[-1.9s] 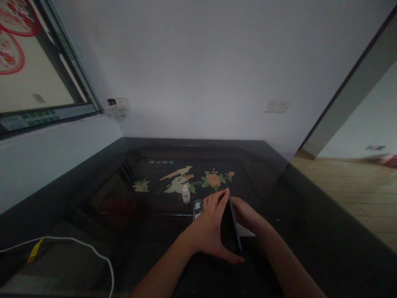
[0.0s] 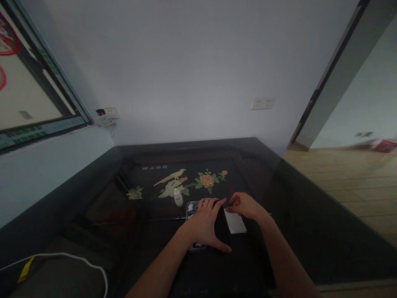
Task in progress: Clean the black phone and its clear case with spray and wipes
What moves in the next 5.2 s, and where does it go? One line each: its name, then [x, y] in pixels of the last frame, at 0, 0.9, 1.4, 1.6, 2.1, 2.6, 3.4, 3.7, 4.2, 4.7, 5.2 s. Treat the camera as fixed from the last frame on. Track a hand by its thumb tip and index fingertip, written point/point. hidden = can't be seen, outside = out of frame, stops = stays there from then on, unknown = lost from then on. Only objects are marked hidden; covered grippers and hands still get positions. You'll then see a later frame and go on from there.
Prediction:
small clear bottle: [179, 199] [179, 199] [179, 199] [179, 199] [179, 199] [177, 197] [206, 208] [205, 206] stops
white dropper cap: [177, 192] [177, 192] [177, 192] [177, 192] [177, 192] [175, 191] [215, 199] [213, 196] [211, 194] stops
left hand: [230, 257]/[228, 200] [231, 259]/[227, 201] [220, 216]/[219, 200] [184, 188]/[183, 188] [187, 206]/[179, 190] [180, 197]/[179, 195] [213, 213]/[205, 209] [212, 210]/[204, 208] [210, 206]/[207, 207] stops
right hand: [226, 211]/[231, 205] [227, 212]/[231, 207] [227, 210]/[231, 207] [227, 209]/[231, 207] [226, 207]/[230, 205] [225, 194]/[229, 198] [210, 200]/[211, 199] [210, 197]/[213, 200] [210, 197]/[211, 196] [210, 198]/[208, 193] [211, 196]/[213, 194]

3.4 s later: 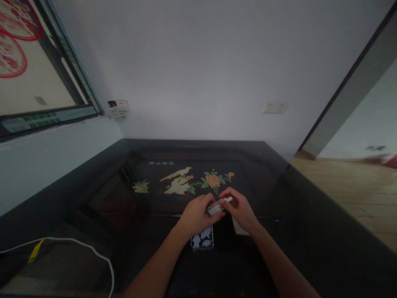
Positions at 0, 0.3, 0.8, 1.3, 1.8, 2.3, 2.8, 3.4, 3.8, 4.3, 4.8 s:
small clear bottle: [215, 209] [214, 206] [213, 204] [213, 204] [213, 203] [213, 204] [213, 204] [213, 204] [208, 199] [188, 191] [188, 193]
white dropper cap: [226, 200] [225, 197] [223, 195] [222, 194] [222, 193] [222, 195] [223, 195] [225, 194] [245, 182] [236, 190] [248, 202]
left hand: [223, 214]/[214, 209] [222, 210]/[213, 208] [220, 207]/[216, 207] [219, 206]/[215, 207] [218, 205]/[214, 208] [219, 206]/[215, 207] [219, 207]/[216, 208] [220, 208]/[216, 208] [213, 199]/[210, 199] [192, 191]/[187, 190] [192, 195]/[186, 193]
right hand: [220, 200]/[221, 200] [220, 197]/[223, 201] [221, 198]/[220, 196] [221, 199]/[217, 193] [221, 197]/[223, 194] [222, 199]/[221, 190] [222, 200]/[223, 189] [223, 198]/[225, 187] [243, 182]/[245, 178] [235, 191]/[233, 186] [247, 202]/[243, 200]

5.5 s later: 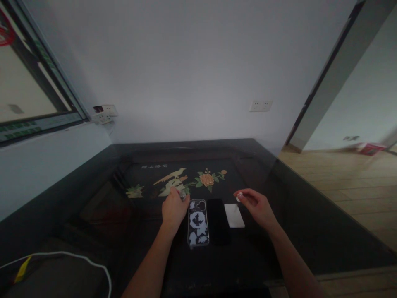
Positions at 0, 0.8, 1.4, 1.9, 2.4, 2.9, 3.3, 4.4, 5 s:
white dropper cap: [239, 197] [219, 178] [199, 183] [200, 184] [198, 188] [199, 187] [199, 187] [196, 185] [198, 187]
left hand: [187, 195]/[180, 194] [191, 197]/[180, 190] [188, 203]/[184, 200] [193, 200]/[190, 195] stops
right hand: [238, 195]/[236, 196] [220, 177]/[222, 172] [199, 185]/[202, 179] [201, 187]/[203, 182] [197, 188]/[199, 183] [198, 186]/[198, 185] [198, 186]/[198, 186] [200, 187]/[198, 179] [196, 188]/[198, 189]

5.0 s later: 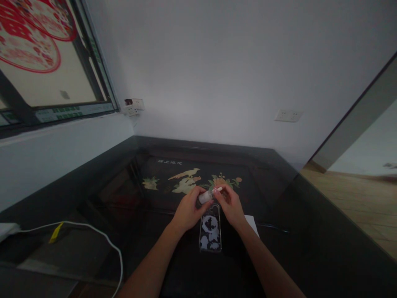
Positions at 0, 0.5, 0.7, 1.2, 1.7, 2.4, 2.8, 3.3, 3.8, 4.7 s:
small clear bottle: [205, 197] [205, 195] [205, 195] [204, 194] [205, 195] [206, 198] [193, 192] [188, 194] stops
white dropper cap: [217, 190] [216, 189] [216, 189] [215, 188] [215, 190] [213, 193] [192, 185] [188, 188] stops
left hand: [212, 202]/[208, 197] [210, 200]/[207, 197] [211, 200]/[208, 197] [209, 200]/[207, 195] [210, 200]/[208, 195] [210, 204]/[211, 194] [198, 194]/[194, 191] [192, 195]/[188, 193] [195, 193]/[186, 186] [206, 211]/[201, 215]
right hand: [215, 191]/[216, 193] [218, 189]/[216, 183] [218, 189]/[216, 184] [216, 191]/[215, 184] [216, 192]/[216, 185] [213, 196]/[211, 190] [219, 190]/[215, 185] [222, 189]/[216, 187] [223, 188]/[218, 186] [247, 214]/[247, 209]

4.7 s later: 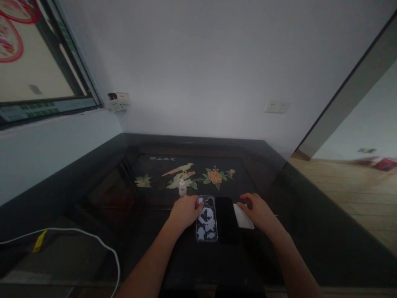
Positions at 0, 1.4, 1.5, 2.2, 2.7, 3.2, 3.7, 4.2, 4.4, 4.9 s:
clear patterned phone case: [207, 219] [212, 214] [211, 217] [207, 204] [209, 209] stops
white wipe: [243, 217] [232, 189] [232, 189] [216, 220] [227, 186] [212, 207] [212, 210] [216, 192] [211, 205] [210, 214]
left hand: [201, 203]/[196, 208] [209, 195]/[207, 198] [210, 196]/[209, 200] [200, 185]/[199, 189] [204, 189]/[202, 193] stops
right hand: [240, 203]/[240, 199] [240, 183]/[241, 184] [238, 184]/[240, 184] [211, 215]/[217, 213] [230, 184]/[230, 184] [213, 208]/[211, 206] [216, 206]/[216, 206] [219, 199]/[217, 195] [214, 210]/[211, 207] [214, 211]/[214, 209]

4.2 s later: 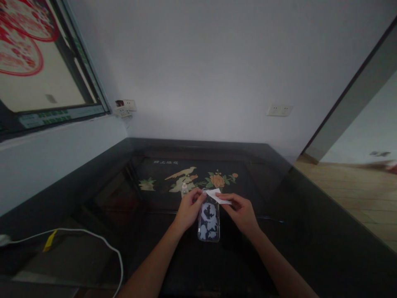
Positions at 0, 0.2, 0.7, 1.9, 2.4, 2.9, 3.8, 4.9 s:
white wipe: [218, 196] [213, 209] [212, 219] [216, 215] [228, 195] [228, 196] [224, 194] [224, 194]
left hand: [207, 194]/[206, 198] [206, 193]/[205, 198] [206, 193]/[205, 198] [206, 195]/[205, 201] [203, 198]/[203, 203] [202, 199]/[202, 202] [204, 191]/[218, 203] [202, 189]/[213, 199]
right hand: [221, 203]/[219, 199] [216, 214]/[213, 211] [216, 215]/[216, 213] [217, 210]/[217, 210] [231, 191]/[231, 192] [230, 191]/[231, 191] [227, 199]/[229, 200] [228, 194]/[233, 198]

